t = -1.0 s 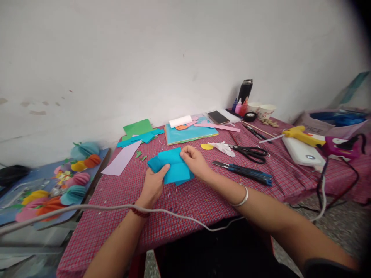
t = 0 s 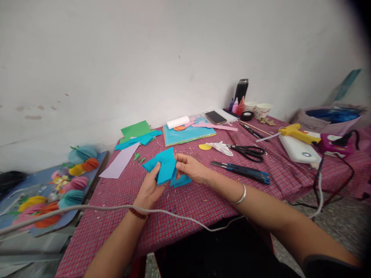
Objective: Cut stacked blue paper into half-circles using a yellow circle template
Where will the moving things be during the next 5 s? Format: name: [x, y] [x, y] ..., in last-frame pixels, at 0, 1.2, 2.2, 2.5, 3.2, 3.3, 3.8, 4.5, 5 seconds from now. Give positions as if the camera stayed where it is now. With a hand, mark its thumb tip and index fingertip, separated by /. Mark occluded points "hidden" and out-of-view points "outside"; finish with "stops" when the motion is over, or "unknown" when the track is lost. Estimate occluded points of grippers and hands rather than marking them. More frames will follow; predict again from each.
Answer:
folded blue paper stack: [150, 165] [127, 162] [132, 162] [133, 162] [153, 167] [153, 166] [155, 167] [153, 168] [153, 171]
creased blue paper square: [172, 170] [180, 161] [184, 163] [184, 163] hidden hidden hidden hidden hidden
creased blue paper square: [166, 164] [149, 160] [154, 162] [153, 163] [170, 169] [170, 169] [173, 172] [173, 173] [176, 167]
creased blue paper square: hidden [182, 179] [179, 178] [178, 178] [171, 174] [170, 174] [173, 176] [173, 176] [177, 169]
left hand: [161, 162]/[165, 165] [143, 157]/[138, 152] [147, 159]/[144, 154] [148, 158]/[145, 154] [165, 167]/[169, 165] [166, 167]/[170, 166] [167, 168]/[171, 165] [166, 169]/[169, 164] [170, 174]/[160, 156]
right hand: [176, 165]/[173, 166] [185, 157]/[180, 157] unknown

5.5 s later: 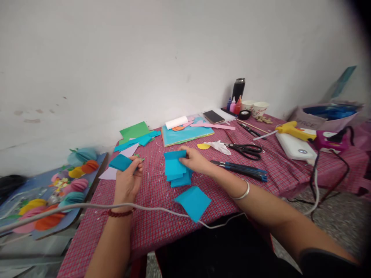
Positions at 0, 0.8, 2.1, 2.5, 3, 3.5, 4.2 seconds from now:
folded blue paper stack: [121, 162] [166, 175] [148, 172] [154, 169] [156, 170] [151, 174] [137, 166]
creased blue paper square: [193, 203] [193, 203] [170, 168] [173, 169] [174, 170] [164, 171] [158, 163]
creased blue paper square: [175, 164] [179, 176] [176, 169] [178, 170] [178, 170] [169, 172] [188, 146]
left hand: [144, 160]/[139, 159] [174, 182]/[175, 185] [160, 168]/[159, 176] [165, 168]/[162, 181] [168, 170]/[162, 180] [160, 171]/[156, 178] [151, 162]/[154, 158]
right hand: [181, 161]/[176, 156] [188, 182]/[185, 181] [173, 156]/[174, 156] [174, 158]/[173, 157] [174, 158]/[173, 157] [168, 169]/[166, 161] [191, 141]/[187, 135]

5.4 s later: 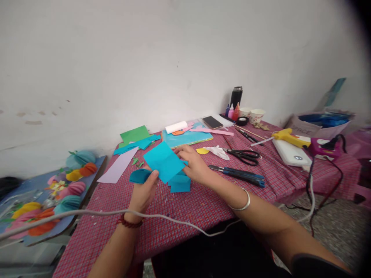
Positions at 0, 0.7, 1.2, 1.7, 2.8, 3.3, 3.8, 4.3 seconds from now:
folded blue paper stack: hidden [135, 170] [151, 168] [151, 170] [146, 171] [153, 170] [157, 174] [166, 176]
creased blue paper square: hidden [156, 159] [172, 163] [170, 166] [172, 171] [178, 176] hidden hidden
creased blue paper square: [172, 168] [179, 176] [175, 171] [173, 172] [175, 173] [179, 179] hidden hidden
right hand: [176, 164]/[174, 164] [179, 168]/[180, 170] [177, 169]/[171, 164] [174, 170]/[169, 167] [178, 166]/[176, 166] [182, 175]/[183, 177] [177, 168]/[174, 166] [173, 172]/[165, 167]

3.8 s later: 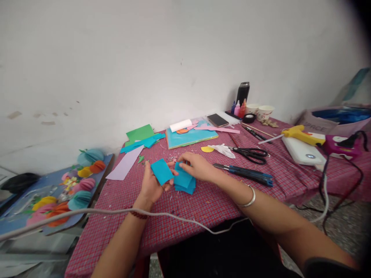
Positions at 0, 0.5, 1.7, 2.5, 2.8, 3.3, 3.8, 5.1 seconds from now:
folded blue paper stack: [162, 171] [171, 174] [171, 170] [171, 171] [166, 168] [152, 162] [158, 163] [156, 162]
creased blue paper square: hidden hidden hidden hidden hidden [167, 171] [176, 175] [176, 173]
left hand: [149, 160]/[173, 164] [161, 163]/[177, 174] [173, 173]/[176, 173] [176, 176]/[174, 171] [172, 172]/[169, 167] [160, 165]/[161, 168] [164, 166]/[165, 174] unknown
right hand: [181, 166]/[178, 164] [177, 170]/[170, 165] [179, 160]/[176, 161] [180, 169]/[176, 162] [179, 169]/[175, 159] [178, 160]/[174, 162] [179, 168]/[179, 173] [178, 167]/[180, 173]

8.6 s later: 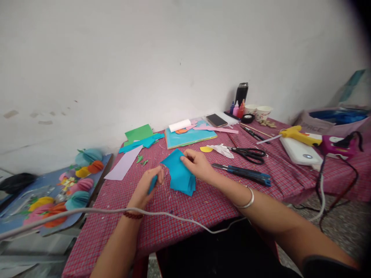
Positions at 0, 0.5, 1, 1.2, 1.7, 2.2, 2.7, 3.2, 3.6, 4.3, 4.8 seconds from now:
folded blue paper stack: [152, 184] [164, 185] [164, 187] [162, 181] [163, 182] [163, 183] [159, 189] [162, 193] [155, 180] [164, 192] [169, 190]
creased blue paper square: [177, 166] [176, 172] [175, 174] [174, 173] [174, 171] [175, 171] [171, 180] [174, 180] [165, 166] [175, 176] [176, 173]
left hand: [160, 166]/[160, 180] [171, 174]/[167, 182] [170, 176]/[169, 181] [169, 177]/[163, 185] [172, 176]/[167, 186] [172, 177]/[169, 184] [166, 170]/[167, 177] [168, 172]/[168, 177] [159, 165]/[156, 173] [168, 173]/[169, 171] [175, 177]/[173, 182]
right hand: [181, 158]/[187, 163] [182, 155]/[181, 163] [179, 162]/[179, 166] [177, 162]/[177, 166] [178, 161]/[177, 165] [183, 151]/[176, 165] [177, 172]/[173, 170] [174, 176]/[173, 167] [178, 164]/[172, 152] [177, 160]/[180, 164] [176, 168]/[172, 167]

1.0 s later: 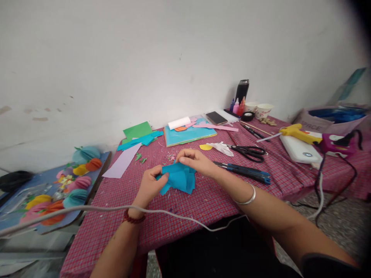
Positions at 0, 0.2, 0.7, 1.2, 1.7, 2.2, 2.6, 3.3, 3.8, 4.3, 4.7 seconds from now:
folded blue paper stack: [163, 185] [161, 179] [163, 181] [163, 181] [158, 187] [161, 191] [154, 178] [163, 191] [168, 188] [161, 190] [161, 199]
creased blue paper square: [174, 172] [173, 172] [173, 169] [174, 169] [170, 178] [174, 178] [164, 164] [175, 174] [175, 171] [172, 174] [173, 176]
left hand: [169, 174]/[168, 179] [169, 175]/[162, 183] [172, 174]/[167, 184] [171, 175]/[168, 182] [165, 168]/[166, 175] [167, 170]/[167, 175] [158, 163]/[155, 171] [167, 171]/[168, 169] [174, 175]/[172, 180] [168, 173]/[167, 176] [166, 181]/[174, 183]
right hand: [178, 160]/[179, 164] [176, 160]/[177, 164] [178, 159]/[177, 163] [183, 149]/[176, 163] [176, 170]/[173, 168] [173, 174]/[173, 165] [178, 162]/[171, 150] [177, 158]/[179, 162] [176, 166]/[171, 165] [175, 165]/[178, 168] [175, 166]/[177, 169]

